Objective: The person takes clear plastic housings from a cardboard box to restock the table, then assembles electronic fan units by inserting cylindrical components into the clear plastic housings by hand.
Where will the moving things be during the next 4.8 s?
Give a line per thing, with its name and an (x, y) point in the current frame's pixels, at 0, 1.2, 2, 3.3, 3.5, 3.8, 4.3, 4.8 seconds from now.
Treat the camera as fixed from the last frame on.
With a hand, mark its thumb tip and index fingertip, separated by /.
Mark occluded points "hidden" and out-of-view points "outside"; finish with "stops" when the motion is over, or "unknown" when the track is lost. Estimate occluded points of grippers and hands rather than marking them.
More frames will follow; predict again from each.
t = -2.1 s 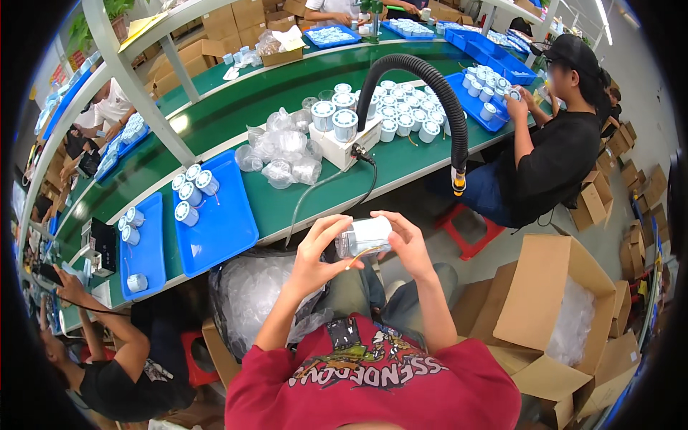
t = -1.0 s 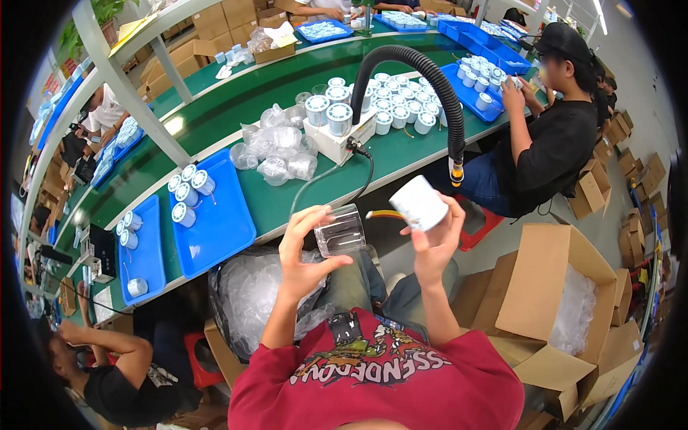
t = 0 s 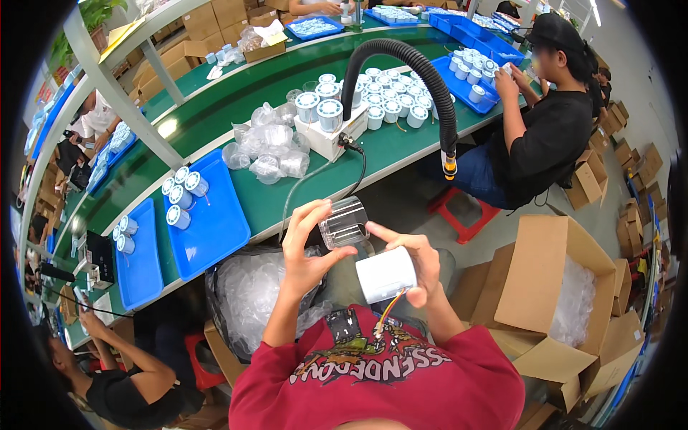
light blue cylindrical fan unit with wire: (386, 275) (454, 219) (434, 201) (393, 243) (395, 244) (425, 237) (451, 254) (465, 256)
clear plastic cylindrical housing: (343, 223) (407, 208) (401, 196) (390, 243) (392, 245) (377, 238) stops
left hand: (357, 252)/(328, 206) (410, 226)/(404, 193) (403, 214)/(394, 180) (393, 279)/(380, 214) (393, 279)/(380, 219) (388, 272)/(367, 215) stops
right hand: (411, 300)/(392, 243) (477, 218)/(452, 203) (449, 198)/(436, 191) (400, 280)/(408, 212) (403, 281)/(410, 213) (439, 270)/(439, 204) (494, 233)/(441, 224) (496, 234)/(451, 232)

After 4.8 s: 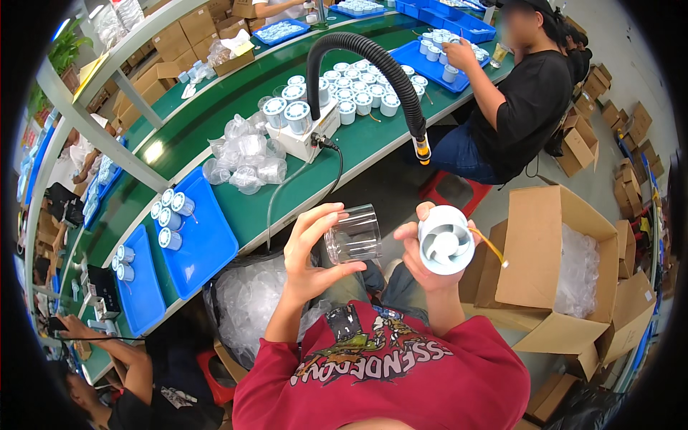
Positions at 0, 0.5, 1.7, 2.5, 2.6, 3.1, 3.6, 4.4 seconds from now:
light blue cylindrical fan unit with wire: (445, 242) (421, 244) (370, 248) (361, 246) (360, 246) (367, 243) stops
clear plastic cylindrical housing: (353, 234) (352, 238) (367, 249) (359, 247) (358, 247) (365, 244) stops
left hand: (367, 268)/(336, 214) (368, 270)/(338, 215) (374, 284)/(352, 223) (368, 276)/(344, 222) (367, 277)/(342, 225) (372, 271)/(347, 234) (336, 259)/(322, 222) (369, 264)/(346, 219)
right hand: (476, 215)/(426, 219) (458, 210)/(400, 218) (394, 282)/(379, 203) (382, 284)/(367, 205) (398, 271)/(377, 198) (396, 259)/(391, 248) (375, 271)/(380, 223) (374, 237)/(361, 212)

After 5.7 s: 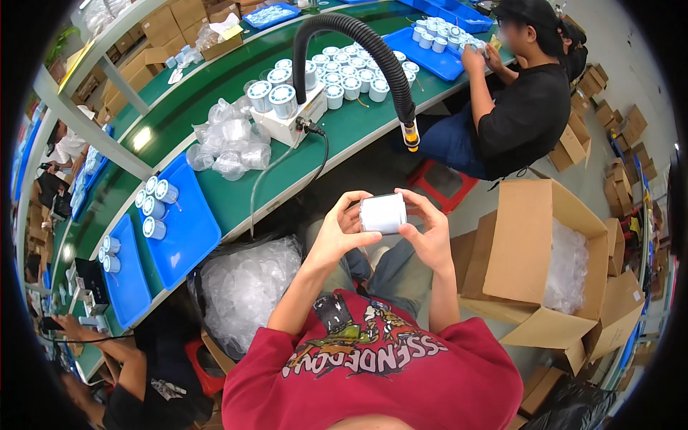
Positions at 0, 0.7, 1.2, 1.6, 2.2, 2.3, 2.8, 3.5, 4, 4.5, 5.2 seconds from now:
light blue cylindrical fan unit with wire: (384, 214) (412, 215) (455, 209) (439, 186) (412, 168) (412, 170) (415, 170) (409, 170) (417, 177) (470, 203) (466, 221)
clear plastic cylindrical housing: (382, 214) (397, 215) (414, 204) (397, 190) (384, 186) (384, 185) (387, 182) (383, 190) (384, 196) (405, 166) (407, 157)
left hand: (380, 238)/(370, 197) (396, 239)/(390, 199) (410, 221)/(408, 192) (387, 195)/(395, 185) (370, 187)/(380, 182) (371, 185)/(381, 181) (372, 175)/(393, 181) (367, 182)/(389, 186) (362, 186)/(389, 189) (397, 159)/(419, 167) (394, 148)/(417, 155)
right hand: (396, 225)/(400, 190) (423, 228)/(427, 192) (467, 222)/(472, 196) (457, 187)/(449, 180) (430, 161)/(420, 167) (431, 162)/(421, 168) (431, 167)/(423, 157) (419, 156)/(412, 161) (431, 168)/(423, 167) (491, 203)/(482, 196) (485, 216)/(476, 212)

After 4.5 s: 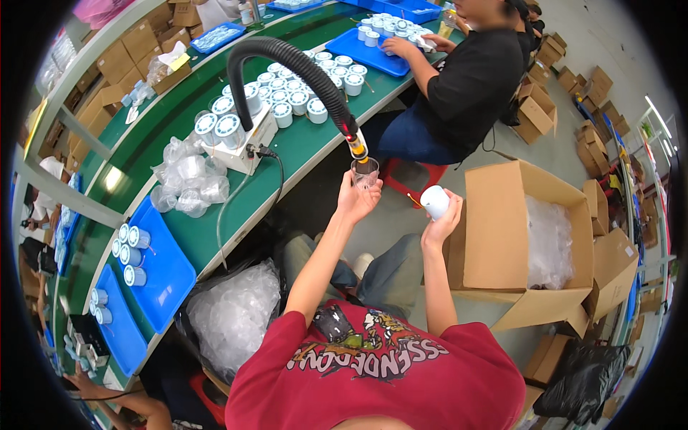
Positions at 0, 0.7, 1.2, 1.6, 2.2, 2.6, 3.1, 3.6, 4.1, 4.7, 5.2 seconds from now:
light blue cylindrical fan unit with wire: (435, 201) (434, 219) (403, 251) (379, 290) (390, 284) (388, 272) (401, 221) (363, 220) (334, 229) (335, 231) (334, 235)
clear plastic cylindrical housing: (364, 173) (362, 166) (343, 207) (328, 243) (341, 244) (335, 235) (326, 233) (330, 222) (332, 229) (333, 231) (332, 235)
left hand: (355, 168)/(378, 173) (348, 160)/(372, 162) (329, 218)/(334, 184) (324, 273)/(320, 215) (335, 273)/(336, 218) (330, 265)/(328, 209) (321, 259)/(317, 205) (333, 253)/(323, 206) (327, 249)/(318, 204) (299, 231)/(316, 206) (316, 243)/(317, 207)
right hand: (456, 197)/(446, 192) (453, 211)/(443, 208) (416, 233)/(390, 211) (381, 274)/(326, 237) (390, 259)/(327, 250) (391, 244)/(351, 248) (426, 211)/(403, 195) (367, 227)/(377, 200) (352, 250)/(351, 201) (348, 250)/(352, 201) (348, 254)/(351, 206)

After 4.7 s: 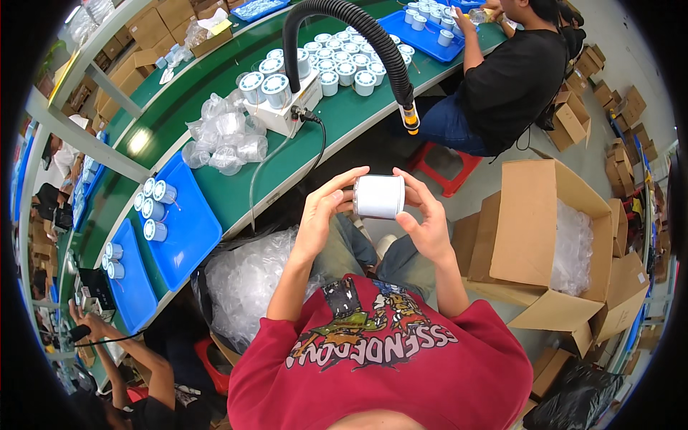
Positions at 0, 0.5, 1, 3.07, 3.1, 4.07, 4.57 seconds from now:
light blue cylindrical fan unit with wire: (380, 197) (378, 201) (378, 201) hidden hidden (400, 222) (398, 223)
clear plastic cylindrical housing: (377, 197) (376, 201) (376, 201) (353, 233) stops
left hand: (343, 193)/(362, 170) (360, 206)/(364, 170) (357, 211)/(365, 171) (326, 249)/(346, 190) (325, 249)/(346, 190) (319, 241)/(353, 194) (317, 241)/(351, 195)

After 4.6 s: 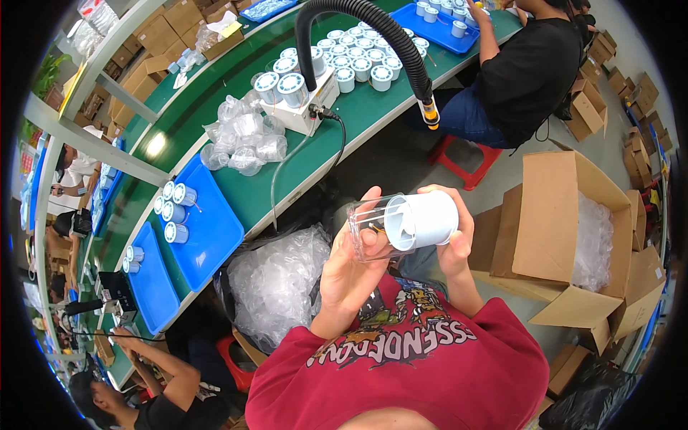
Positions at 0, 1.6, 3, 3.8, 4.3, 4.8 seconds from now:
light blue cylindrical fan unit with wire: (421, 220) hidden (422, 220) (400, 202) (407, 171) (402, 174)
clear plastic cylindrical housing: (377, 227) (377, 225) (379, 228) (398, 242) (378, 217) (373, 223)
left hand: (340, 241)/(373, 193) (338, 230)/(370, 190) (339, 238)/(372, 193) (371, 228)/(389, 203) (334, 229)/(363, 187) (327, 227)/(347, 186)

